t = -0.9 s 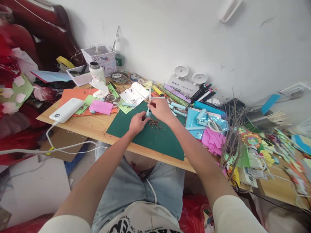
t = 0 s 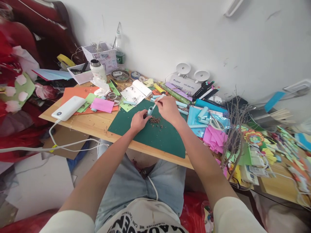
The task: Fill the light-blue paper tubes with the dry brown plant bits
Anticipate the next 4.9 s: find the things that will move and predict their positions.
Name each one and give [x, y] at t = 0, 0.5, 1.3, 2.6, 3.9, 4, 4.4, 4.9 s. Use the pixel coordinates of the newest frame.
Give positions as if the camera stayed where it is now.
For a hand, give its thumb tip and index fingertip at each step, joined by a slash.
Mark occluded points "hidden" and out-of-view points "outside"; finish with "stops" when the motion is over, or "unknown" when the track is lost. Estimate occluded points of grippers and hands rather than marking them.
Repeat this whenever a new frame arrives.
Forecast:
thin pale-blue paper stick: [158, 101] [162, 101] [159, 101] [162, 100] [159, 99] [157, 95] [152, 102] [165, 96]

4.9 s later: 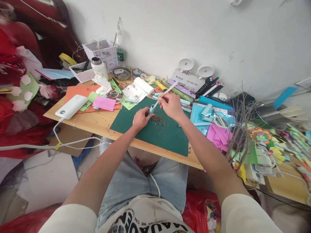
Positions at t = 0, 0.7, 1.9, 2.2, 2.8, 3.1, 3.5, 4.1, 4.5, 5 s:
thin pale-blue paper stick: [167, 92] [160, 94] [160, 99] [163, 91] [165, 95] [165, 93] [159, 100] [163, 96] [160, 101] [158, 98]

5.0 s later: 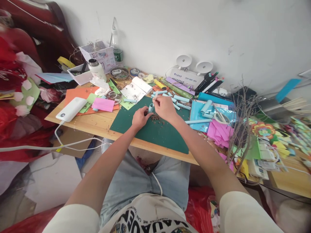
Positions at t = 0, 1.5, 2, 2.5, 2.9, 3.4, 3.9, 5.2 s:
thin pale-blue paper stick: [155, 98] [153, 100] [162, 94] [172, 118] [169, 122] [163, 112] stops
right hand: [154, 101]/[153, 105] [154, 102]/[152, 107] [154, 99]/[155, 104] [169, 123]/[174, 128] [167, 124]/[168, 123] [162, 116]/[160, 117] [160, 117]/[158, 118] [159, 119]/[157, 115]

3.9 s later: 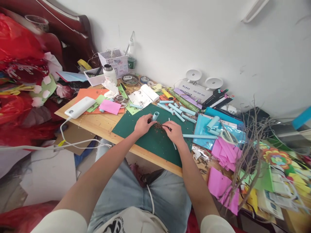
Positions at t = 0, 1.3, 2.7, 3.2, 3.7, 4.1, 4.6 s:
right hand: [163, 127]/[161, 127] [162, 128]/[161, 124] [168, 124]/[163, 123] [167, 114]/[166, 112] [160, 114]/[156, 115] [161, 118]/[155, 117] [166, 119]/[162, 117]

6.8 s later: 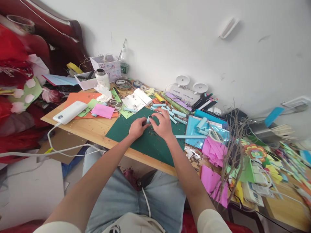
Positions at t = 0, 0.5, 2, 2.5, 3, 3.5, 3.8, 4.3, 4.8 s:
thin pale-blue paper stick: hidden hidden [159, 131] [156, 137] [159, 136] [161, 126] [158, 122] [159, 128] [167, 122]
right hand: [150, 120]/[150, 118] [157, 126]/[155, 126] [163, 137]/[160, 138] [162, 143]/[160, 142] [162, 142]/[160, 141] [165, 130]/[162, 131] [163, 124]/[161, 126] [169, 130]/[165, 129] [170, 129]/[168, 129]

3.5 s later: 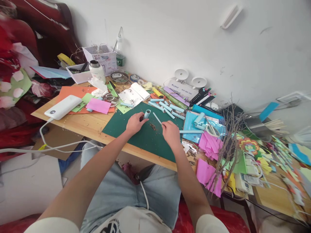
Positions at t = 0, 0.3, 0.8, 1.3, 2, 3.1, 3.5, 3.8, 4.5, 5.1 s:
thin pale-blue paper stick: [159, 121] [156, 117] [157, 123] [165, 116] [163, 127] [156, 125] [154, 133] [151, 131] [161, 130] hidden
right hand: [163, 125]/[160, 126] [161, 120]/[159, 121] [167, 125]/[163, 124] [168, 124]/[166, 124] [163, 134]/[162, 133] [161, 131]/[159, 129] [163, 137]/[159, 135] [157, 137]/[154, 136] [164, 135]/[162, 133] [155, 127]/[153, 125]

